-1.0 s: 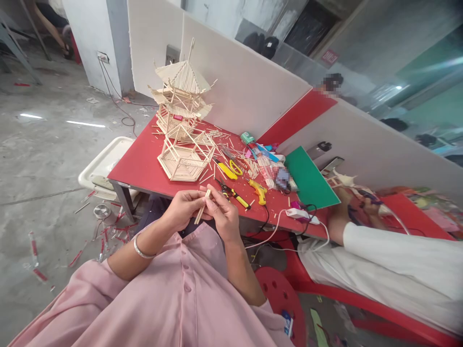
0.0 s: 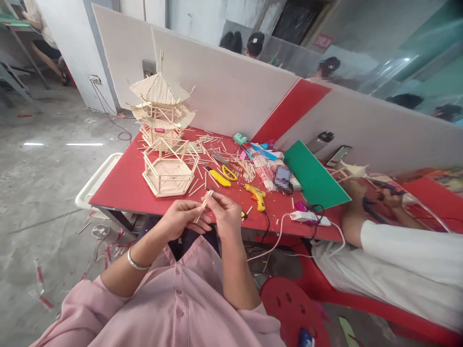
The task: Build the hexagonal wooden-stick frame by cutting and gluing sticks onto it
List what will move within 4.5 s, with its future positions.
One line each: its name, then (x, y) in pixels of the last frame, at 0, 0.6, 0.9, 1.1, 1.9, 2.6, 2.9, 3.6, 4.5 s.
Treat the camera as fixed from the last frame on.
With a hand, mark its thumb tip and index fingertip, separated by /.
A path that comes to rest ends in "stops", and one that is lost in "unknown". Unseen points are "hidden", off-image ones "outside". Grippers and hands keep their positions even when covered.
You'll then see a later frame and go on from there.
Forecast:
thin wooden stick: (201, 207) (206, 197) (201, 191) (200, 189) (202, 188) (199, 188) (199, 187) (200, 192) (204, 197)
thin wooden stick: (204, 206) (210, 201) (222, 193) (226, 188) (222, 175) (211, 174) hidden hidden hidden
thin wooden stick: hidden (207, 175) (207, 175) (207, 175) (207, 175) (207, 175) (207, 175) (202, 189) (197, 192)
left hand: (209, 207)/(209, 215) (210, 197)/(208, 207) (205, 192)/(204, 201) (204, 190)/(203, 200) (205, 188)/(204, 199) (204, 190)/(202, 197) (203, 189)/(202, 196) (204, 192)/(203, 198) (204, 199)/(206, 211)
right hand: (207, 195)/(205, 193) (214, 190)/(213, 192) (222, 180)/(222, 182) (222, 176)/(222, 175) (219, 173)/(219, 175) (212, 176)/(212, 177) (212, 178)/(210, 178) (200, 187)/(202, 190) (198, 182)/(200, 184)

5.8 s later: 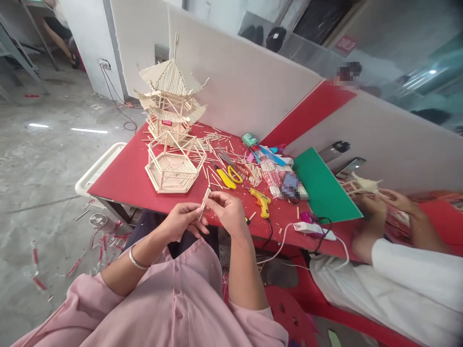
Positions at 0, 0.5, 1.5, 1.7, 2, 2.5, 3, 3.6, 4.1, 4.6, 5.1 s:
thin wooden stick: (203, 204) (204, 221) (202, 208) (201, 203) (200, 193) (201, 192) (200, 191) (199, 192) (201, 191) (201, 194) (205, 198)
thin wooden stick: (205, 202) (205, 224) (204, 205) (205, 200) (222, 191) (215, 192) hidden hidden hidden hidden hidden
thin wooden stick: hidden hidden hidden hidden hidden hidden hidden hidden (204, 166) (212, 190) (206, 200)
left hand: (206, 207)/(206, 213) (203, 224)/(210, 231) (208, 212)/(203, 220) (204, 209)/(199, 216) (203, 200)/(198, 208) (202, 197)/(198, 206) (202, 197)/(197, 206) (202, 197)/(198, 204) (202, 196)/(198, 202) (206, 197)/(204, 203) (206, 202)/(205, 206)
right hand: (203, 199)/(205, 198) (204, 213)/(206, 209) (203, 200)/(202, 202) (204, 198)/(203, 201) (224, 185)/(221, 187) (219, 195)/(216, 196) (215, 198)/(215, 203) (207, 193)/(206, 197) (204, 166)/(204, 164) (214, 190)/(212, 187) (208, 214)/(200, 207)

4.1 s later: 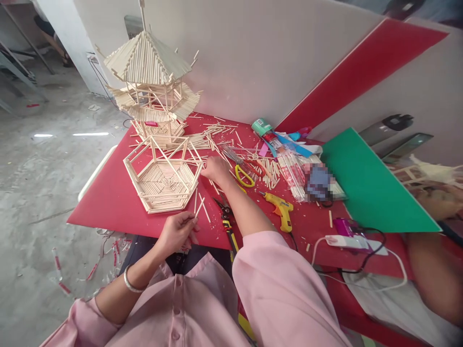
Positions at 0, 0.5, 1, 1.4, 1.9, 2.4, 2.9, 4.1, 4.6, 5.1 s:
yellow hot glue gun: (281, 206) (281, 206) (281, 206) (281, 206) (281, 206) (281, 206) (281, 206) (281, 206) (281, 206) (291, 211)
thin wooden stick: (199, 208) (198, 217) (203, 225) (202, 230) (195, 224) (186, 223) (177, 224) (113, 179) (126, 160) (114, 167)
thin wooden stick: (205, 169) (213, 206) (206, 219) (206, 228) (200, 221) (193, 220) (186, 220) (195, 216) stops
left hand: (201, 217)/(197, 222) (203, 222)/(203, 226) (203, 231)/(203, 234) (205, 233)/(206, 238) (194, 234)/(198, 239) (184, 232)/(187, 245) (173, 237)/(179, 246) (109, 181)/(117, 181) (118, 171)/(121, 170) (110, 167)/(118, 167)
right hand: (204, 171)/(205, 167) (214, 212)/(210, 208) (208, 244)/(196, 238) (205, 220)/(204, 228) (194, 217)/(196, 226) (185, 218)/(186, 225) (173, 220)/(180, 231) (246, 228)/(249, 219) (257, 226)/(258, 214) (281, 220)/(287, 220)

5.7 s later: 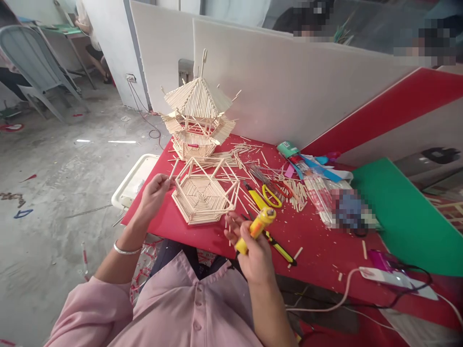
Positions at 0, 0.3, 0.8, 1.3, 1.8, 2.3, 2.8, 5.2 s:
yellow hot glue gun: (257, 227) (270, 200) (273, 208) (229, 194) (263, 184) (257, 182) (251, 190) (234, 190)
thin wooden stick: (174, 170) (179, 195) (185, 181) (196, 179) (197, 173) (204, 176) (204, 176) hidden
left hand: (174, 179)/(171, 183) (177, 199)/(176, 201) (189, 191)/(186, 190) (201, 180)/(196, 182) (201, 185)/(195, 181) (206, 185)/(203, 187) (207, 182)/(205, 185) unknown
right hand: (242, 226)/(244, 229) (255, 202)/(259, 202) (270, 221)/(269, 226) (233, 196)/(216, 197) (261, 194)/(255, 197) (255, 193)/(258, 199) (236, 200)/(255, 197) (229, 202)/(243, 196)

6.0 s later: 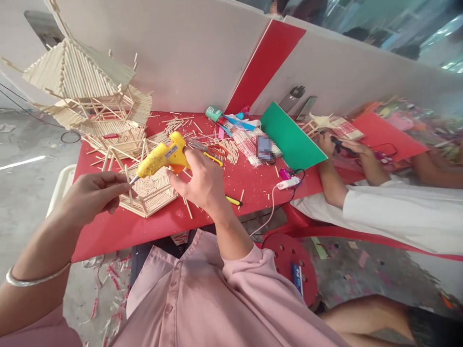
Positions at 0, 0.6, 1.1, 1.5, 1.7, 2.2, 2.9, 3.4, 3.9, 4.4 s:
yellow hot glue gun: (164, 157) (180, 165) (174, 148) (166, 145) stops
thin wooden stick: (128, 180) (136, 176) (140, 173) stops
left hand: (133, 186)/(132, 188) (139, 176)/(138, 180) (139, 183)/(139, 189) stops
right hand: (169, 172)/(178, 158) (176, 178)/(190, 164) (179, 160)/(186, 148) (174, 156)/(178, 143) (175, 156)/(177, 143) (175, 156)/(176, 145) (175, 156)/(175, 144) (176, 156)/(174, 143) (175, 156)/(175, 145) (177, 156)/(178, 145)

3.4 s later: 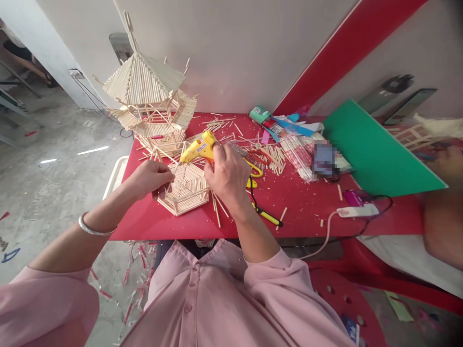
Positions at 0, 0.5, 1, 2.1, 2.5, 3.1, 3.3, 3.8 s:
yellow hot glue gun: (200, 147) (200, 148) (203, 149) (199, 182) (201, 182) stops
thin wooden stick: (174, 173) (173, 173) (174, 172) (173, 192) stops
right hand: (212, 160)/(212, 146) (211, 160)/(212, 148) (213, 160)/(216, 149) (207, 189)/(210, 178) (209, 189)/(212, 179) (211, 189)/(213, 180) stops

